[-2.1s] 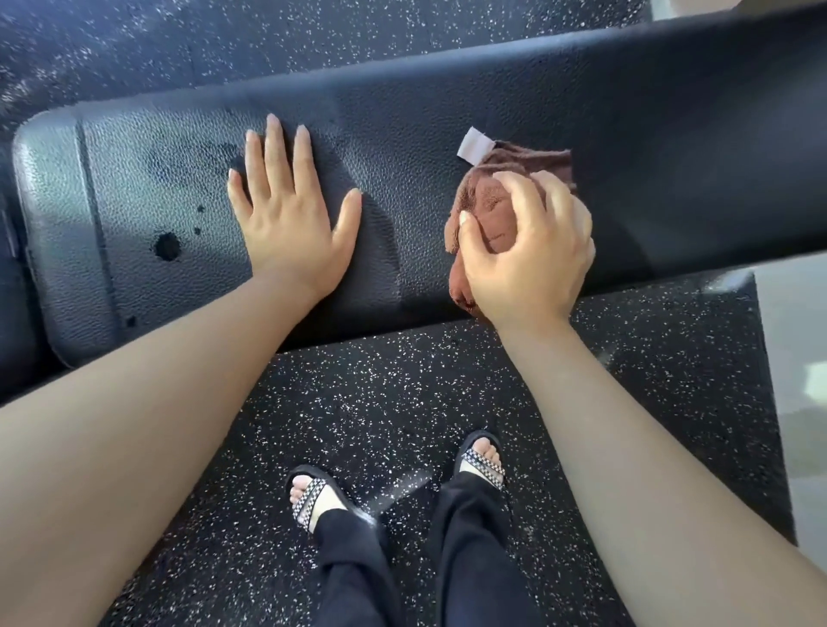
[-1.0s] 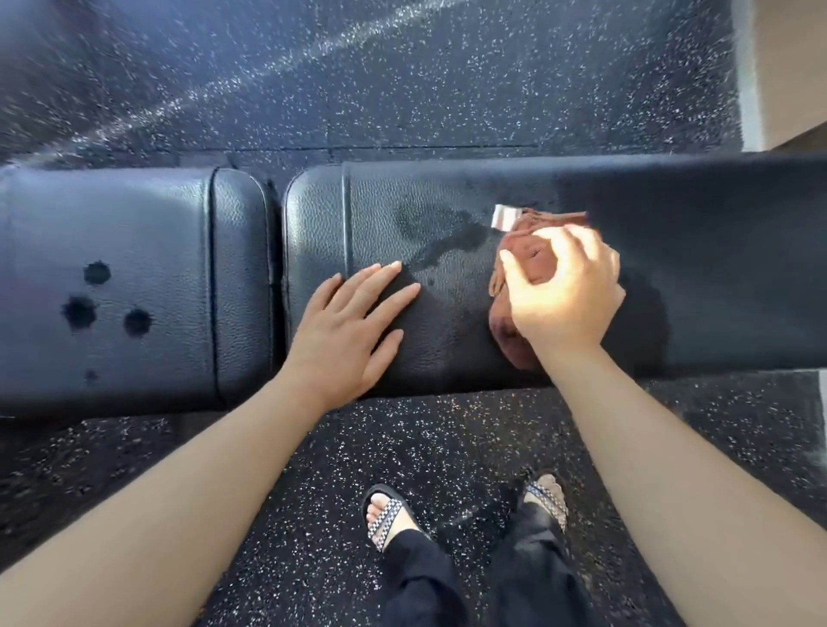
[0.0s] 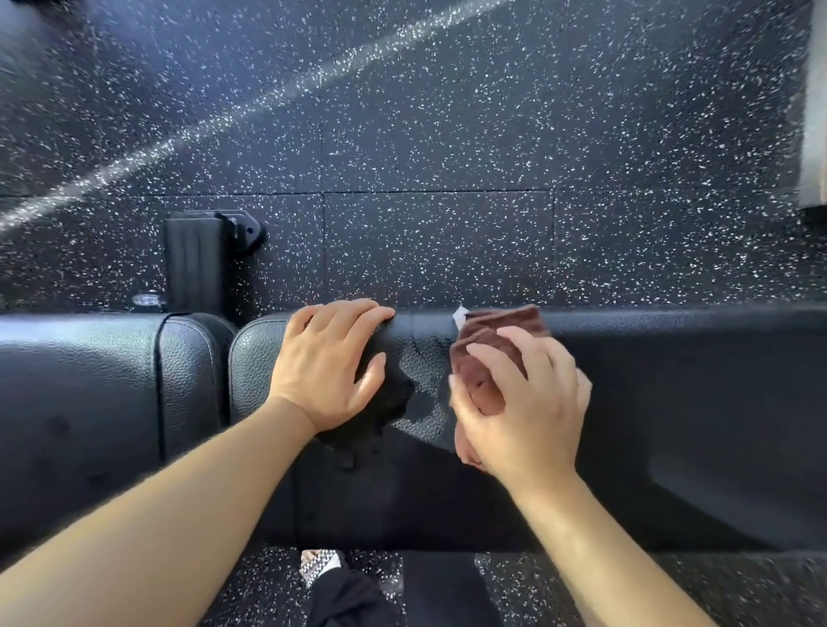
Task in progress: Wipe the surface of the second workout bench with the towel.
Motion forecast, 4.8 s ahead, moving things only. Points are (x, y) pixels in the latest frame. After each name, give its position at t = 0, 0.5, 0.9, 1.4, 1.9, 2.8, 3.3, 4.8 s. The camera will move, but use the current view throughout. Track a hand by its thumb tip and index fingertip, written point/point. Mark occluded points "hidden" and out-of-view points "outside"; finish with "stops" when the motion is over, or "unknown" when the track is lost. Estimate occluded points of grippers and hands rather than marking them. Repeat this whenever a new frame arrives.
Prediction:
brown towel with white tag: (488, 372) (482, 346) (357, 354) (311, 351) (272, 336) (293, 437) (302, 475) (283, 535)
left hand: (379, 354)/(384, 311) (380, 354)/(384, 311) (285, 352)/(308, 321) (210, 357)/(220, 333) (211, 358)/(221, 335) (209, 362)/(216, 331) (208, 436)/(199, 374) (201, 433)/(192, 394)
right hand: (460, 375)/(474, 354) (453, 336)/(474, 313) (330, 350)/(349, 322) (284, 339)/(298, 313) (243, 316)/(252, 296) (262, 449)/(282, 421) (258, 488)/(296, 445) (252, 530)/(263, 512)

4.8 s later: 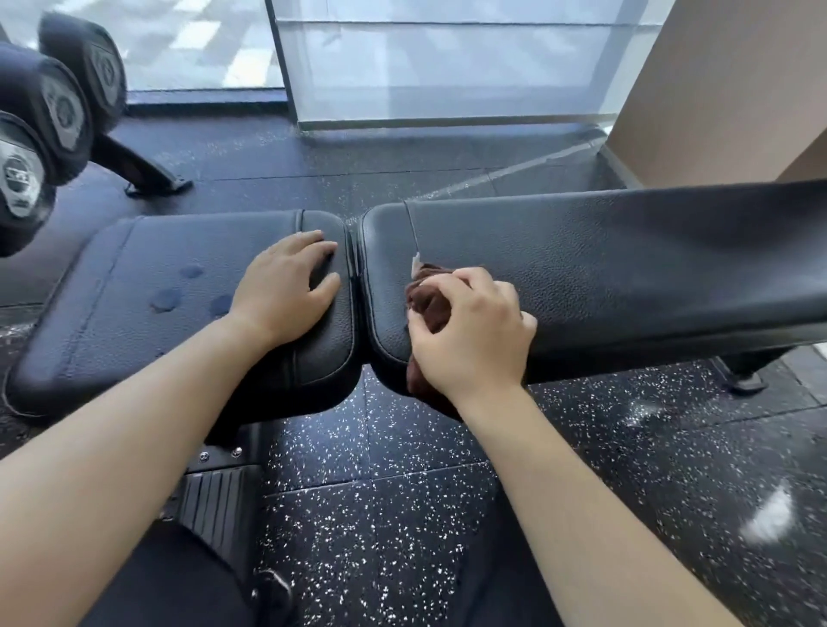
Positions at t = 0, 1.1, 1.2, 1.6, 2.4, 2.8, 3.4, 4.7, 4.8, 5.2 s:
brown towel with white tag: (434, 323) (387, 335) (399, 342) (454, 324) (298, 306) (303, 245) (299, 220) (197, 213) (194, 207) (225, 216)
left hand: (334, 273)/(330, 243) (317, 272)/(326, 256) (315, 272)/(325, 256) (278, 301)/(283, 266) (219, 291)/(218, 253) (239, 234)/(236, 211) (234, 240)/(238, 224) (127, 229)/(130, 226) stops
right hand: (407, 306)/(416, 288) (363, 346)/(372, 324) (379, 355)/(387, 330) (434, 311)/(446, 293) (253, 300)/(266, 271) (268, 219)/(276, 204) (281, 208)/(295, 197) (180, 201)/(185, 202) (176, 201)/(182, 201) (207, 197)/(224, 208)

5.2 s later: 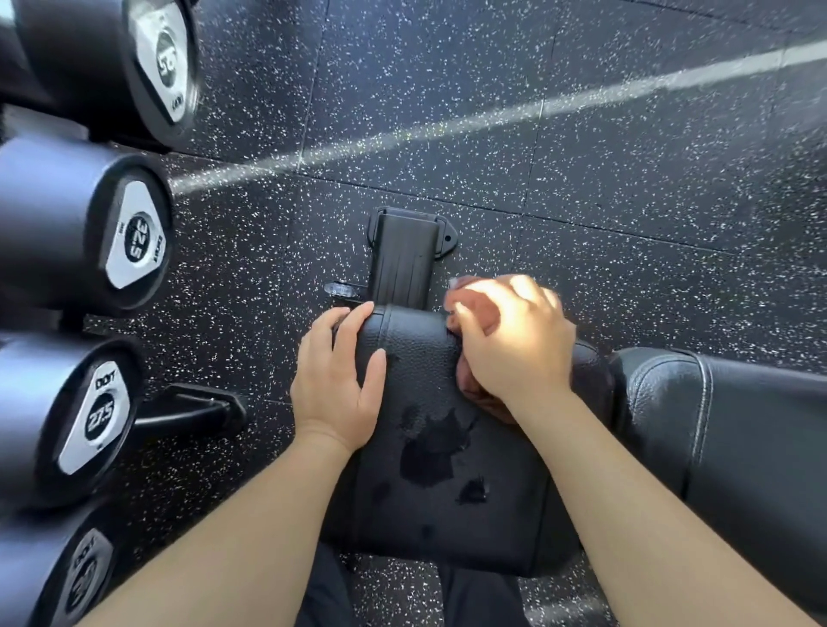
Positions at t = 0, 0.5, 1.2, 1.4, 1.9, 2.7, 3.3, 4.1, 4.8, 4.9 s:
brown towel with white tag: (478, 331) (495, 363) (388, 403) (494, 450) (517, 534) (453, 500) (353, 457) (380, 430) (356, 620) outside
left hand: (378, 346)/(367, 303) (379, 347)/(368, 303) (308, 317)/(319, 266) (422, 357)/(440, 310) (471, 376)/(490, 334) (421, 384)/(452, 339) (286, 376)/(306, 327) (271, 413)/(292, 364) (319, 585)/(364, 498) outside/(370, 605)
right hand: (462, 301)/(468, 292) (476, 365)/(480, 344) (356, 422)/(368, 398) (466, 446)/(484, 428) (491, 526)/(508, 509) (432, 482)/(451, 468) (320, 470)/(329, 446) (361, 423)/(371, 403) (341, 611)/(361, 584) outside

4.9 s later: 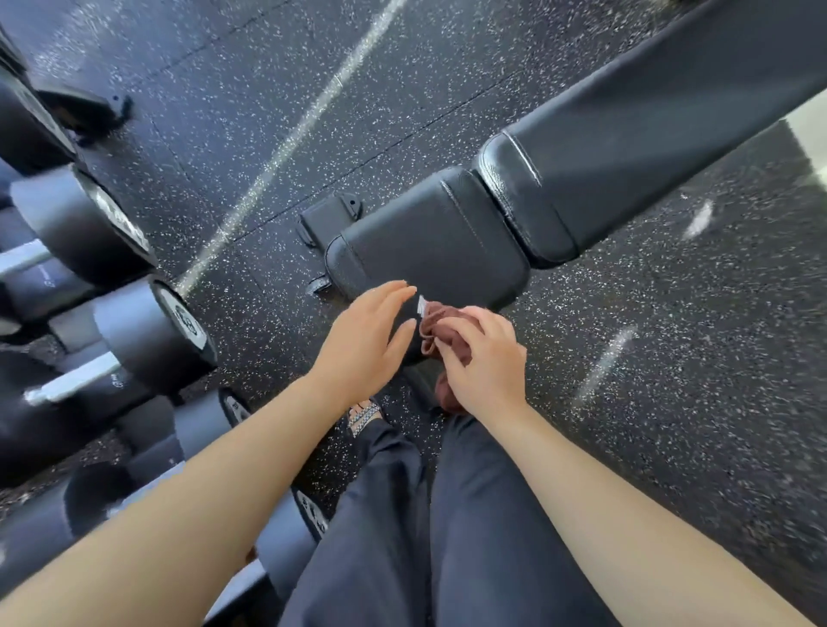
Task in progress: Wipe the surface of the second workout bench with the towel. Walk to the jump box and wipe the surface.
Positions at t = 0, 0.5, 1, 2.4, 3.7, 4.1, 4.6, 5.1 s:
brown towel with white tag: (448, 344) (744, 611) outside outside outside outside outside outside
left hand: (411, 322)/(409, 290) (664, 576)/(621, 447) outside outside outside outside outside outside
right hand: (440, 343)/(439, 326) (747, 594)/(746, 533) outside outside outside outside outside outside

